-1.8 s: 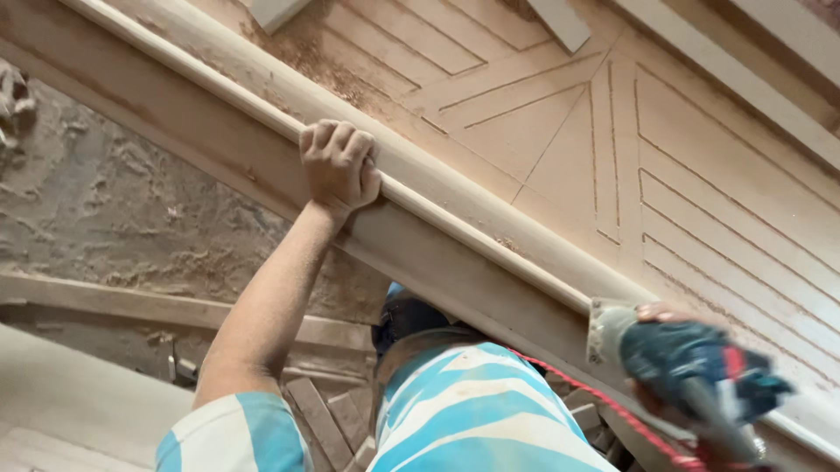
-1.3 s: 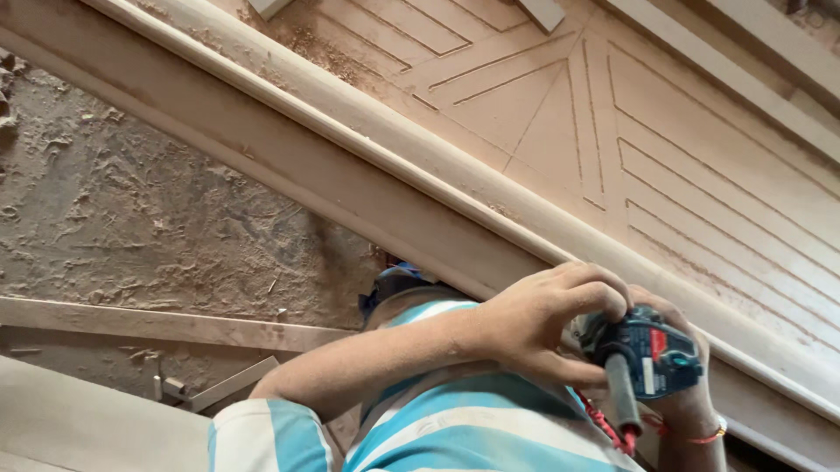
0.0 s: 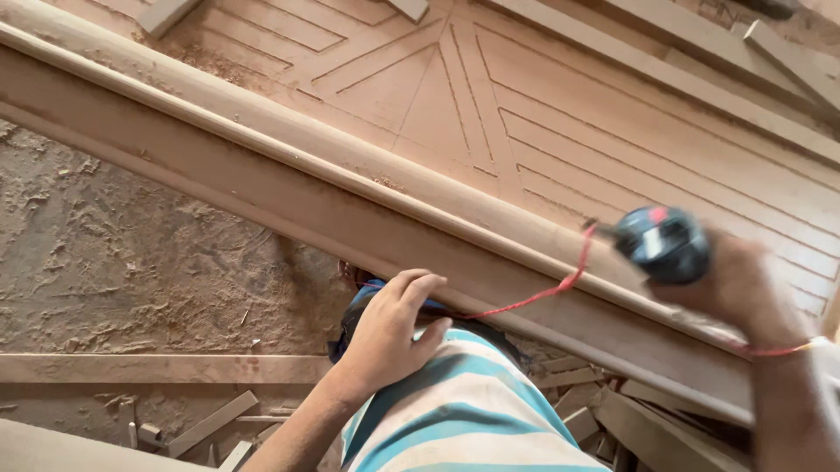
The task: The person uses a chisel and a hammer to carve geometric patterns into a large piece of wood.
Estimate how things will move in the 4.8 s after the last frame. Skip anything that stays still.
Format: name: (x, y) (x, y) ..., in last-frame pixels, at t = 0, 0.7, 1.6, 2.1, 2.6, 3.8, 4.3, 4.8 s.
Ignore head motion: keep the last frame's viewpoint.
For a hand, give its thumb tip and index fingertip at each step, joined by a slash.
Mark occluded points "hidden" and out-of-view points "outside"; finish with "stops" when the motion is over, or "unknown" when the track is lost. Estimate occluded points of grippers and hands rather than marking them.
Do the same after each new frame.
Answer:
blue electric trim router: (665, 246) (679, 233) (687, 269) stops
flat dark steel chisel blade: hidden hidden outside outside (602, 68) (592, 57) (399, 10) (489, 4)
hammer with wooden handle: hidden hidden hidden outside outside (708, 158) (539, 221) (528, 227)
left hand: (445, 324)/(442, 282) (396, 270)/(398, 250) outside outside (605, 59)/(601, 51) (588, 59)/(585, 54) (400, 19)/(395, 20) outside
right hand: (655, 290)/(673, 233) (663, 245)/(682, 201) (463, 170)/(515, 131) (465, 169)/(514, 132) (505, 196)/(515, 135) (717, 144)/(706, 149) (500, 197)/(504, 203) (493, 210)/(496, 216)

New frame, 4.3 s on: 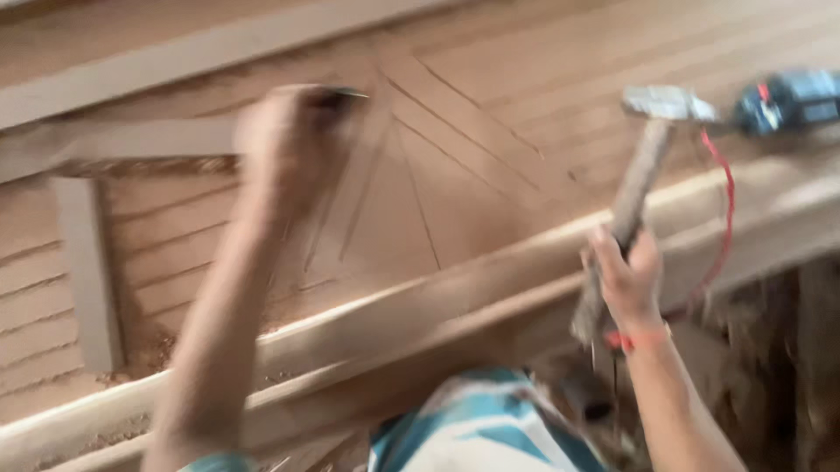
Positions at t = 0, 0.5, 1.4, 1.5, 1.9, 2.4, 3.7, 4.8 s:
flat dark steel chisel blade: (331, 108) (457, 39) (438, 44) stops
hammer with wooden handle: (630, 203) (620, 213) (644, 240) (645, 242) (642, 244) (639, 248) (634, 255) (567, 164)
left hand: (343, 120)/(333, 121) (436, 35)/(438, 13) (419, 44)/(416, 31) (419, 45)/(417, 32) (416, 42)/(411, 34) (415, 42)/(408, 35) (413, 49)/(407, 35) (412, 50)/(415, 33)
right hand: (599, 232)/(602, 229) (590, 238)/(592, 238) (614, 268)/(614, 266) (614, 267)/(615, 266) (610, 267)/(614, 267) (611, 270)/(612, 271) (612, 269)/(613, 270) (511, 185)/(524, 188)

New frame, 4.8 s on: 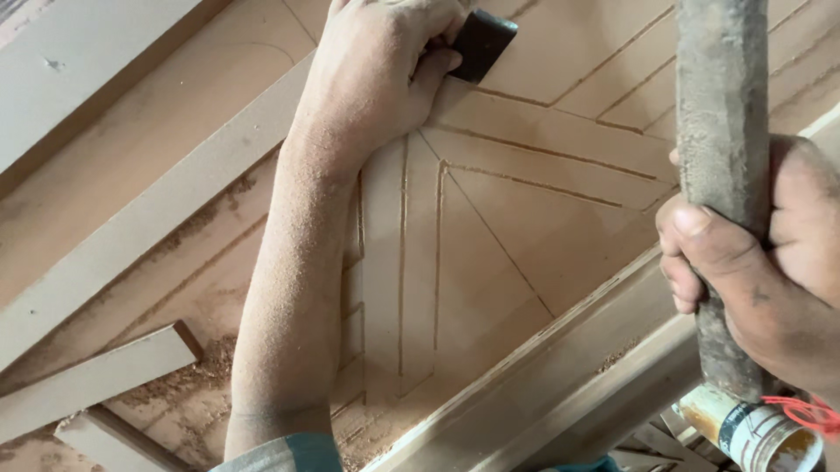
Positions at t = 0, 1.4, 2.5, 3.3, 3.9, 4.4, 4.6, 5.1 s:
flat dark steel chisel blade: (479, 46) (477, 35) (467, 57) (469, 61) (468, 73) (457, 94) (445, 25) (489, 61)
hammer with wooden handle: (723, 138) (718, 143) (726, 173) (636, 178) (629, 202) (614, 197) (658, 213) (648, 219)
left hand: (448, 61)/(449, 37) (442, 54)/(442, 32) (438, 71)/(441, 46) (446, 80)/(453, 43) (451, 80)/(443, 59) (457, 83)/(441, 59) (458, 34)/(435, 18) (468, 67)/(460, 42)
right hand: (677, 214)/(685, 205) (693, 212)/(691, 184) (676, 283)/(675, 238) (607, 279)/(617, 259) (590, 277)/(610, 300) (598, 259)/(622, 263) (625, 273)/(628, 255) (621, 282)/(617, 255)

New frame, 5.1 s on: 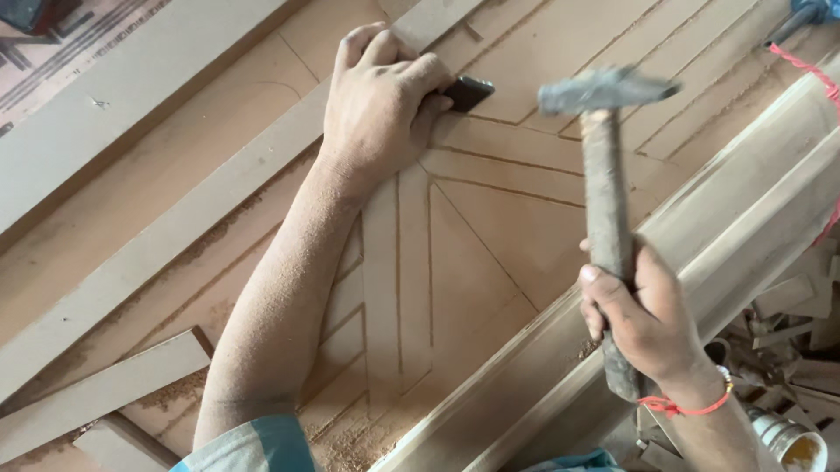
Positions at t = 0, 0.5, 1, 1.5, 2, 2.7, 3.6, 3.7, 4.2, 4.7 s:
flat dark steel chisel blade: (463, 93) (468, 96) (421, 44) (388, 28) (687, 102) (695, 137) (687, 136) stops
hammer with wooden handle: (608, 216) (638, 169) (642, 226) (767, 246) (749, 241) (752, 243) (743, 251) stops
left hand: (447, 99)/(439, 80) (451, 101)/(441, 84) (423, 71)/(415, 48) (388, 65)/(393, 42) (664, 111)/(666, 103) (672, 143)/(673, 137) (668, 139)/(669, 137) stops
right hand: (591, 271)/(586, 250) (593, 250)/(593, 220) (628, 270)/(629, 262) (732, 277)/(744, 282) (717, 275)/(730, 267) (720, 275)/(727, 271) (714, 279)/(723, 274) (714, 279)/(724, 275) (716, 279)/(725, 274) (712, 280)/(714, 281)

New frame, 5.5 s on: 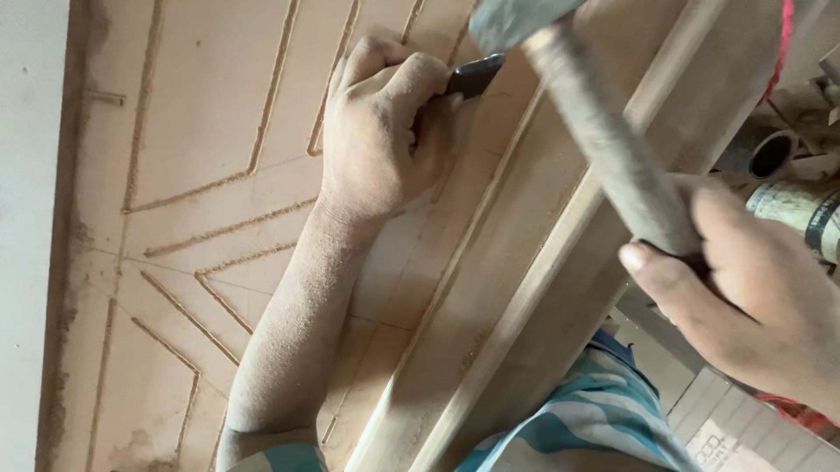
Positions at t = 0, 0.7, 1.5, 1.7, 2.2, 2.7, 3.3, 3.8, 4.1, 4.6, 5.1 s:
flat dark steel chisel blade: (471, 77) (462, 73) (476, 100) (476, 100) (478, 120) (430, 48) (480, 88) (410, 120) (434, 146) (440, 145) (444, 145)
hammer with wooden handle: (622, 164) (734, 169) (697, 221) (608, 232) (607, 255) (635, 252) (749, 208) (669, 228) (652, 240) (632, 235) (643, 233)
left hand: (448, 94)/(438, 89) (441, 91)/(433, 92) (456, 110)/(445, 115) (458, 112)/(444, 118) (465, 128)/(458, 126) (399, 59)/(390, 69) (463, 100)/(451, 103) (398, 146)/(378, 139) (420, 161)/(406, 156) (423, 157)/(412, 157) (428, 154)/(415, 156)
right hand: (640, 261)/(650, 214) (697, 252)/(685, 211) (656, 304)/(650, 261) (603, 297)/(607, 257) (616, 309)/(625, 278) (617, 305)/(616, 284) (672, 298)/(666, 253) (658, 290)/(645, 256) (641, 293)/(632, 267) (612, 288)/(620, 271) (630, 294)/(625, 268)

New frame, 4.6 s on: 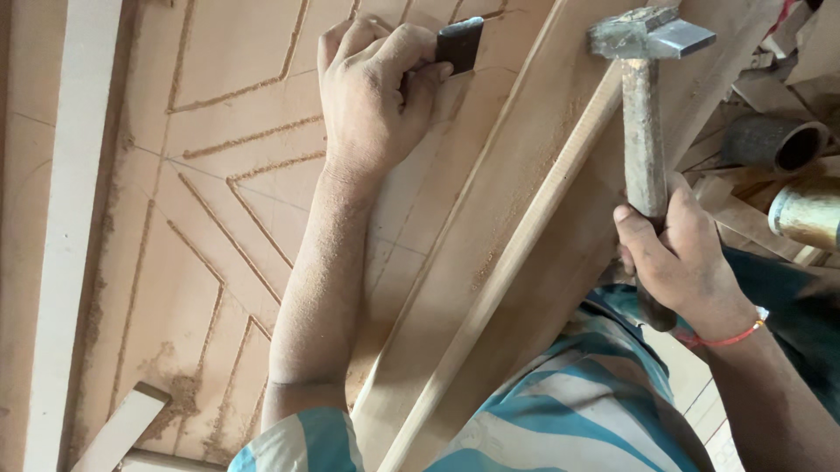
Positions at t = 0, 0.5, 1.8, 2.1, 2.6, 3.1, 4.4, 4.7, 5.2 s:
flat dark steel chisel blade: (457, 46) (460, 45) (456, 51) (458, 48) (458, 49) (456, 53) (458, 54) (459, 58) (459, 79)
hammer with wooden handle: (644, 157) (655, 147) (606, 139) (627, 119) (609, 125) (606, 139) (652, 177) (644, 174) (675, 146)
left hand: (440, 62)/(430, 55) (445, 58)/(433, 53) (450, 62)/(430, 59) (448, 62)/(432, 59) (454, 64)/(435, 55) (451, 66)/(438, 52) (447, 71)/(438, 53) (447, 74)/(438, 55) (449, 76)/(427, 85)
right hand: (623, 211)/(632, 197) (640, 207)/(636, 188) (615, 206)/(610, 169) (628, 204)/(615, 171) (616, 200)/(603, 166) (622, 204)/(607, 185) (651, 235)/(631, 210) (638, 243)/(623, 220) (661, 246)/(644, 205)

